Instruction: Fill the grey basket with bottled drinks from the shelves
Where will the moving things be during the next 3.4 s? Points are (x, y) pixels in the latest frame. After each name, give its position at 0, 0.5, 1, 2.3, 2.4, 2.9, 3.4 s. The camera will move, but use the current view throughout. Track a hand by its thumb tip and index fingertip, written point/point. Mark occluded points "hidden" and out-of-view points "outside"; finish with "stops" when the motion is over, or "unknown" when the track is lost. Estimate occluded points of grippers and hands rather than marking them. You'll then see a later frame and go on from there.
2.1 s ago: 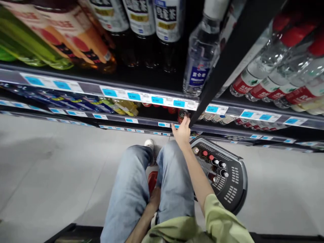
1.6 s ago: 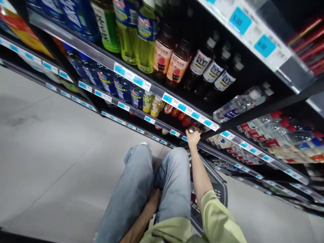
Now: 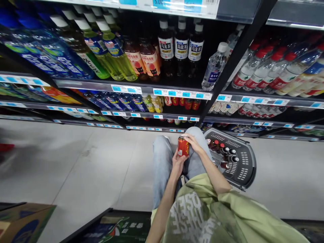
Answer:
left hand: (185, 156)/(180, 146) (179, 152)/(190, 152) (188, 157)/(182, 148) (188, 155)/(184, 147) (185, 154)/(186, 148) (178, 150)/(190, 153) (176, 150)/(185, 153)
right hand: (183, 139)/(181, 137) (188, 136)/(186, 137) (188, 137)/(188, 136) (189, 132)/(188, 136) (190, 132)/(188, 136) (188, 133)/(187, 136) (181, 139)/(181, 142)

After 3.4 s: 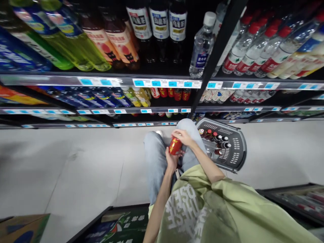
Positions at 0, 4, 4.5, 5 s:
red drink can: (175, 145) hidden (219, 148) hidden

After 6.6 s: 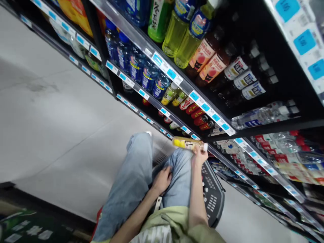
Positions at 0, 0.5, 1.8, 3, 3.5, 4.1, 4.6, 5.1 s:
amber tea bottle with yellow label: (189, 144) (184, 164) (191, 171) (191, 168) (195, 170) (195, 168) (195, 170) (215, 178)
left hand: (169, 175)/(173, 169) (180, 182)/(178, 162) (180, 179)/(178, 175) (176, 169)/(174, 168) (179, 180)/(179, 167) (171, 164)/(173, 169) (169, 163)/(176, 176) (173, 166)/(176, 175)
right hand: (197, 143)/(201, 141) (192, 152)/(194, 149) (201, 154)/(202, 157) (200, 152)/(200, 156) (202, 153)/(202, 156) (200, 152)/(199, 156) (198, 153)/(196, 157) (213, 169)/(211, 173)

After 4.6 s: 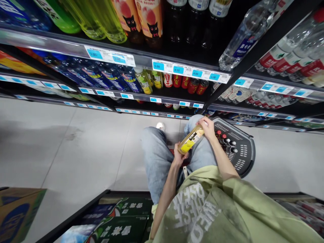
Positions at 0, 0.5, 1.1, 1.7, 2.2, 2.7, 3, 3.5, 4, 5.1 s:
amber tea bottle with yellow label: (192, 140) (204, 141) (226, 146) (211, 138) (207, 135) stops
green tea bottle with yellow-green label: (143, 80) (143, 80) (143, 80) (143, 80) (143, 80) (143, 80) (143, 80) (143, 80) (147, 84) (175, 130)
left hand: (179, 141)/(191, 147) (183, 142)/(190, 147) (191, 143)/(190, 146) (191, 144)/(189, 148) (190, 144)/(189, 148) (191, 144)/(189, 149) (191, 145)/(189, 148) (155, 108)/(153, 102) (146, 81)/(141, 77) (176, 123)/(171, 121)
right hand: (199, 120)/(200, 125) (219, 127)/(220, 131) (229, 138)/(230, 142) (211, 139)/(212, 138) (205, 134)/(204, 132) (210, 129)/(209, 128) (199, 114)/(196, 111) (184, 122)/(183, 121) (184, 121)/(184, 121) (177, 142)/(177, 133)

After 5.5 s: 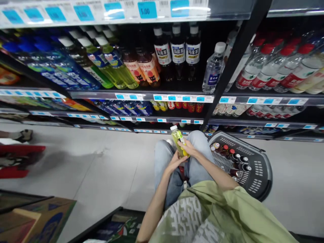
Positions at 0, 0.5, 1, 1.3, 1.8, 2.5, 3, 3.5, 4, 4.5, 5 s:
green tea bottle with yellow-green label: (180, 142) (182, 140) (186, 142) (185, 142) (187, 146) (188, 147) (188, 151) (186, 150) (201, 153) (234, 167) (220, 154)
left hand: (187, 157)/(184, 148) (187, 154)/(184, 149) (186, 155)/(185, 146) (187, 155)/(181, 146) (191, 160)/(187, 152) (189, 161)/(188, 155) (186, 161)/(190, 161) (187, 156)/(187, 154) (182, 151)/(189, 152) (189, 154)/(191, 154) (190, 159)/(191, 158)
right hand: (177, 142)/(178, 143) (179, 141)/(180, 140) (188, 132)/(183, 135) (186, 133)/(185, 134) (190, 132)/(186, 133) (191, 133)/(189, 135) (191, 133)/(189, 135) (187, 133)/(187, 135) (215, 145)/(217, 147) (237, 158)/(243, 160) (220, 153)/(222, 154)

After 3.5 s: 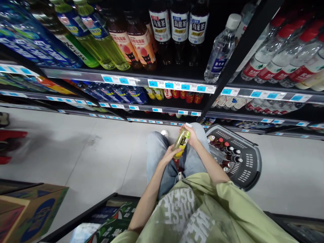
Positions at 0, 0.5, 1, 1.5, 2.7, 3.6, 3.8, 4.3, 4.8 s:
green tea bottle with yellow-green label: (182, 142) (197, 146) (226, 158) (214, 146) hidden hidden hidden hidden hidden
left hand: (182, 148)/(182, 146) (178, 143)/(184, 144) (184, 146)/(186, 146) (185, 151)/(186, 150) (183, 154)/(185, 153) (179, 151)/(182, 150) stops
right hand: (184, 125)/(183, 127) (211, 138)/(214, 140) (231, 151)/(236, 153) (215, 146)/(216, 146) (220, 141)/(222, 140) (184, 117)/(185, 116) (185, 106)/(187, 100) (175, 83)/(178, 86) (173, 90)/(180, 82)

